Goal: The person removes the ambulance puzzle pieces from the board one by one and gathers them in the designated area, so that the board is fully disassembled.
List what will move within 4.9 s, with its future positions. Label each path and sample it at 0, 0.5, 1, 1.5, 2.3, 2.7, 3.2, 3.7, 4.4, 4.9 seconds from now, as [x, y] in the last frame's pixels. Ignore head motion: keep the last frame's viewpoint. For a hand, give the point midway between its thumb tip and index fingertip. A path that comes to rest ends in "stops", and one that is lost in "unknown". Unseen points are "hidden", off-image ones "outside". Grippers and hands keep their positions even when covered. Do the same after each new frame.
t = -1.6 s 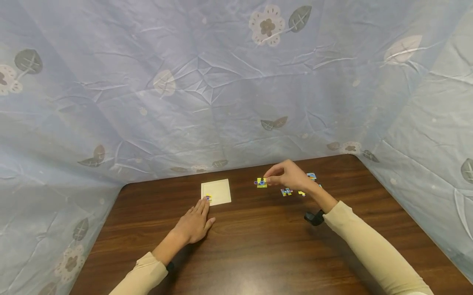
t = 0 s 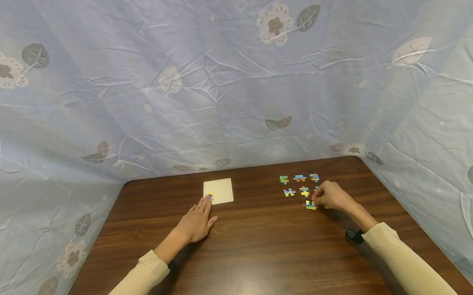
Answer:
yellow and blue puzzle corner piece: [210, 197] [210, 197] [210, 197] [210, 197] [210, 196] [210, 196] [210, 197] [210, 197] [209, 197] [216, 184]
right hand: [312, 202] [308, 197] [277, 182] [243, 178] [214, 191] [211, 195] [212, 197] [211, 197] [210, 195] [217, 182]

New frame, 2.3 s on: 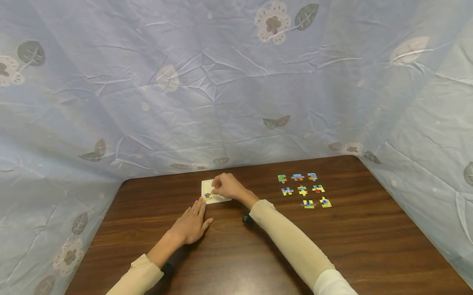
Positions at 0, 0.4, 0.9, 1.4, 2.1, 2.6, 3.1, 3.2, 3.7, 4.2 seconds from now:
yellow and blue puzzle corner piece: [208, 195] [208, 195] [208, 196] [208, 196] [207, 196] [213, 183] [229, 181] [233, 181] [255, 184] [282, 195]
right hand: [212, 190] [209, 194] [210, 196] [209, 196] [208, 194] [215, 181] [230, 179] [234, 180] [256, 182] [284, 193]

